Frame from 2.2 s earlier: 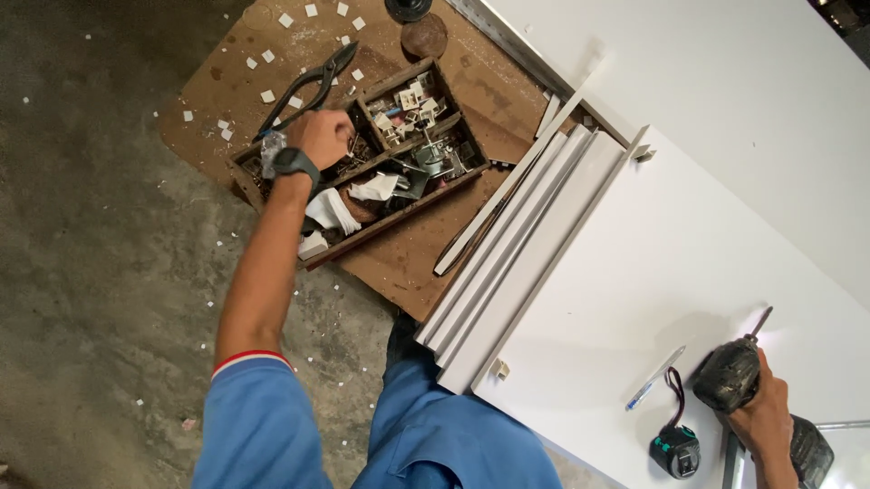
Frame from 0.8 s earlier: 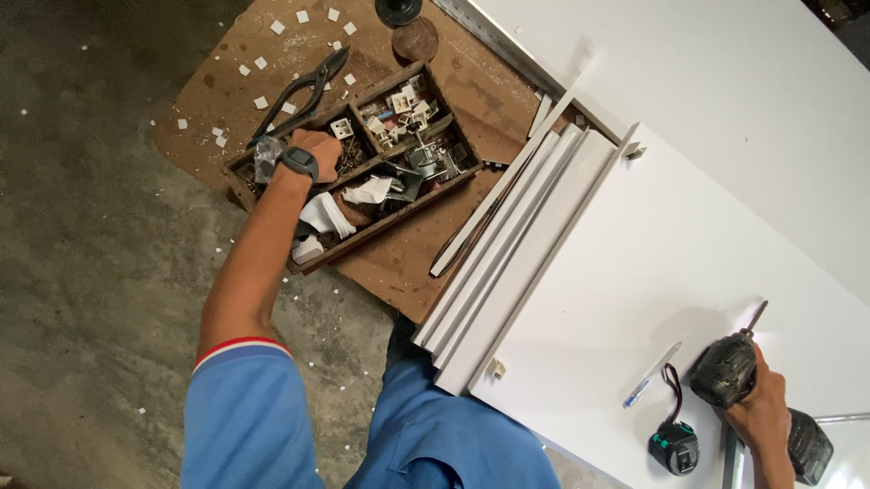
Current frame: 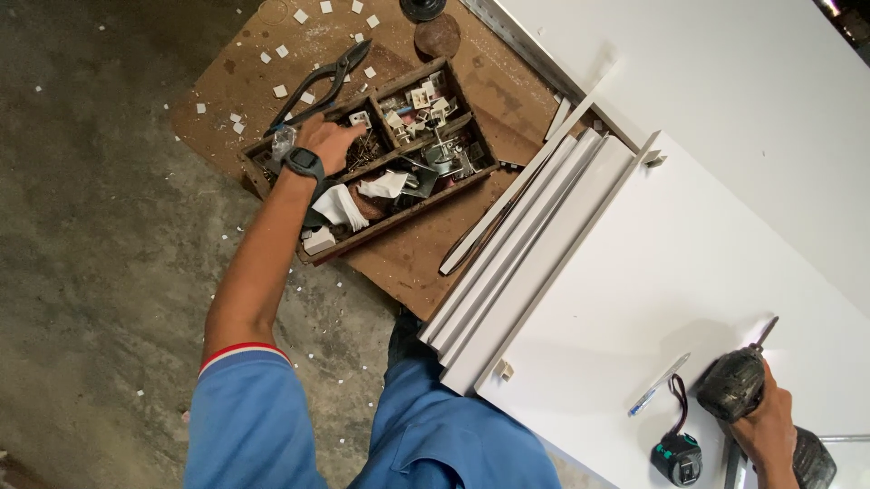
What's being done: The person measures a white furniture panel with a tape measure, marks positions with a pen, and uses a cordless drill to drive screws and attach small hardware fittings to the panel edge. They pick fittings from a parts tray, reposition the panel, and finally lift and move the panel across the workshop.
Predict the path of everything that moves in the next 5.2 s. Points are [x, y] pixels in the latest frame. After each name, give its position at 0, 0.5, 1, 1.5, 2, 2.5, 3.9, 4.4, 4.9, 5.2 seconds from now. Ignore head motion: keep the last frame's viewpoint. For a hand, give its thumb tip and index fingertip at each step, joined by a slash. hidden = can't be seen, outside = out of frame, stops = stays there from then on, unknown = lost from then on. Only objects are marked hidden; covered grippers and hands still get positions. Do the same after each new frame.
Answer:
black cordless drill: [733, 386] [735, 377] [740, 375] [789, 409] outside outside outside outside outside outside
small dark screw: hidden hidden [324, 110] [521, 303] outside outside outside outside outside hidden
left hand: [339, 153]/[358, 138] [332, 160]/[335, 160] [329, 97]/[330, 104] [520, 144]/[529, 152] outside outside outside outside outside outside
right hand: [711, 401]/[761, 357] [714, 394]/[765, 350] [725, 394]/[789, 352] [774, 414]/[857, 400] outside outside outside outside outside outside

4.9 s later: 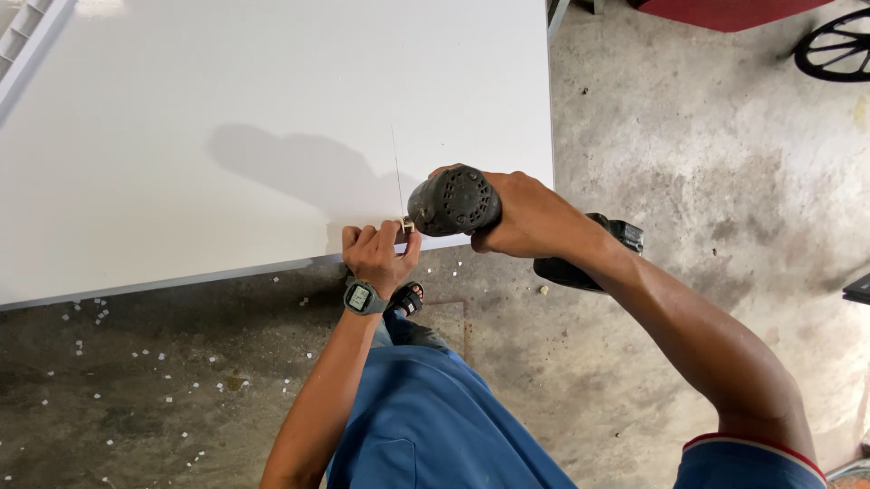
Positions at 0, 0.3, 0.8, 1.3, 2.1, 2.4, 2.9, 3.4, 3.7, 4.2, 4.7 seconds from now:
black cordless drill: [455, 202] [439, 209] [433, 209] [433, 213] [434, 216] [433, 218] [457, 220] [460, 209] [514, 100] [518, 82] [533, 43]
small dark screw: hidden hidden hidden hidden hidden hidden hidden hidden [363, 62] [391, 37] [407, 5]
left hand: [412, 224]/[398, 229] [415, 222]/[396, 230] [411, 223]/[397, 231] [411, 224]/[396, 232] [415, 225]/[398, 229] [410, 243]/[396, 238] [325, 92]/[326, 75] [321, 55]/[330, 57] [346, 49]/[362, 60] [377, 19]/[387, 34] outside
right hand: [480, 248]/[433, 181] [470, 249]/[426, 193] [473, 253]/[447, 210] [479, 256]/[447, 212] [476, 259]/[440, 214] [480, 254]/[426, 205] [486, 236]/[426, 193] [479, 231]/[419, 169] [490, 153]/[480, 55] [488, 125]/[497, 30] [500, 87]/outside

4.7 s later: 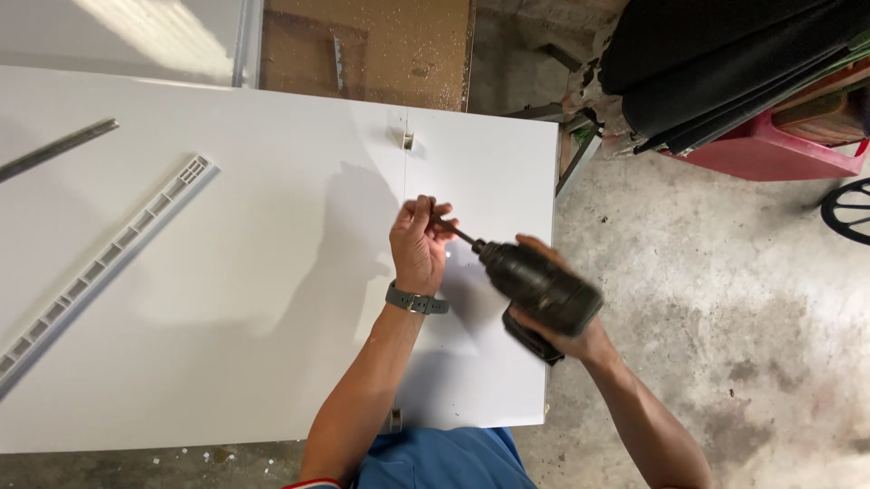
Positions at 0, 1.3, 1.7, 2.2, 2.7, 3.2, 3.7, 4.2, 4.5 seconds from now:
black cordless drill: [541, 288] [555, 242] [545, 170] [470, 88] [457, 80] [452, 74] [440, 75] [419, 95] [424, 76]
small dark screw: [434, 216] [432, 185] [434, 133] [410, 109] [398, 95] [386, 85] [383, 90] hidden hidden
left hand: [422, 201]/[430, 207] [400, 178]/[400, 163] [413, 142]/[396, 142] [407, 139]/[399, 148] [401, 142]/[395, 148] [397, 137]/[389, 142] [397, 137]/[389, 138] [395, 142]/[388, 140] [401, 134]/[390, 135]
right hand: [509, 315]/[519, 249] [519, 277]/[515, 239] [515, 212]/[528, 136] [470, 142]/[464, 116] [466, 123]/[457, 106] [462, 114]/[433, 61] [455, 111]/[420, 64] [450, 123]/[410, 79] [459, 124]/[449, 105]

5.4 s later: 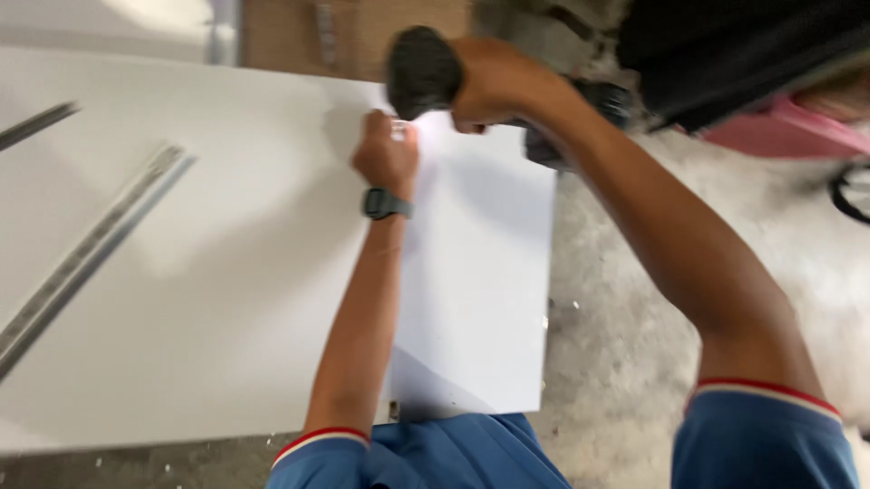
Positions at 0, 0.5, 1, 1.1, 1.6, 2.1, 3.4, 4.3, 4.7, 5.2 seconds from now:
black cordless drill: [423, 72] [473, 49] [451, 23] [445, 25] outside [49, 385] outside outside outside outside
left hand: [403, 122]/[393, 124] [426, 119]/[408, 112] [412, 226]/[393, 195] [410, 228]/[392, 196] [396, 261]/[400, 240] outside outside outside outside outside
right hand: [474, 125]/[459, 104] [494, 125]/[469, 104] [476, 119]/[439, 95] [476, 123]/[438, 93] [432, 166]/[387, 91] outside outside outside outside outside

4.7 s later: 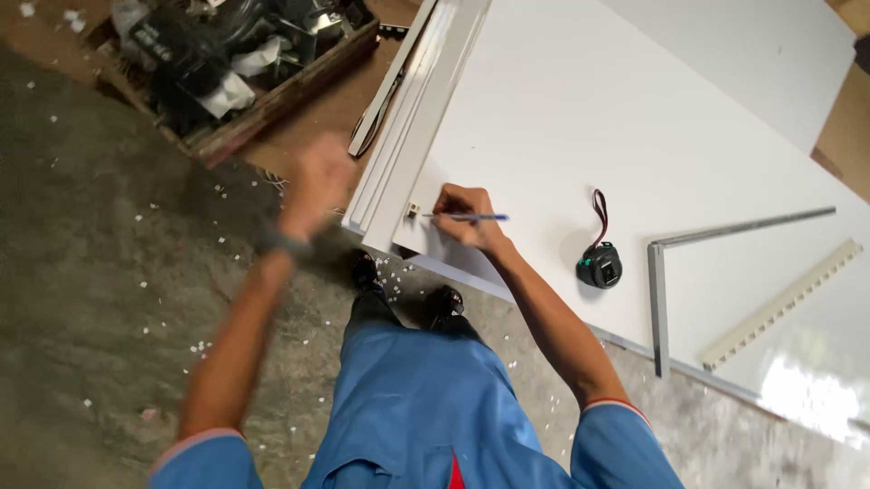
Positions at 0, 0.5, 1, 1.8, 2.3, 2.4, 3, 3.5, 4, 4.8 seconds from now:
blue and clear ballpoint pen: [465, 216] [447, 193] [439, 191] [436, 196] [437, 194] [437, 196] [436, 192] [439, 200] [473, 159] outside
left hand: [342, 155]/[351, 144] [392, 213]/[394, 185] [383, 219]/[386, 187] [380, 224]/[379, 195] [381, 226]/[379, 195] [381, 225]/[379, 195] [385, 226]/[383, 194] [386, 226]/[387, 196] [389, 222]/[388, 194] [393, 234]/[390, 207]
right hand: [437, 216]/[440, 214] [422, 203]/[428, 201] [412, 201]/[422, 199] [412, 208]/[423, 207] [411, 206]/[421, 207] [411, 207]/[421, 208] [409, 203]/[421, 203] [413, 211]/[423, 210] [442, 160]/[447, 164] outside

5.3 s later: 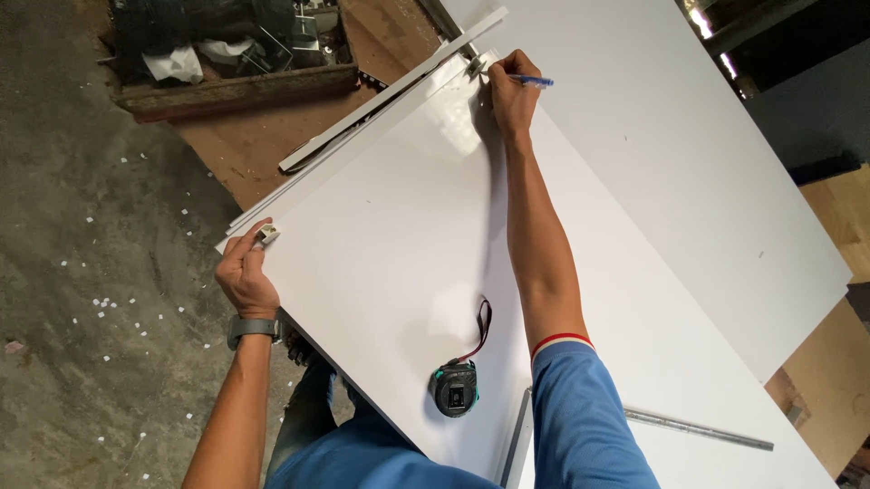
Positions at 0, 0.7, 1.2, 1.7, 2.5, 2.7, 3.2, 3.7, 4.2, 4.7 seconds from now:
blue and clear ballpoint pen: [519, 77] [527, 69] [531, 73] [628, 139] outside outside outside outside outside outside
left hand: [255, 251]/[264, 220] [251, 253]/[261, 222] [250, 249]/[260, 216] [226, 212]/[231, 194] [341, 384]/[336, 369] outside outside outside outside outside
right hand: [495, 66]/[496, 76] [495, 61]/[499, 70] [503, 64]/[507, 73] [605, 113]/[597, 120] outside outside outside outside outside outside

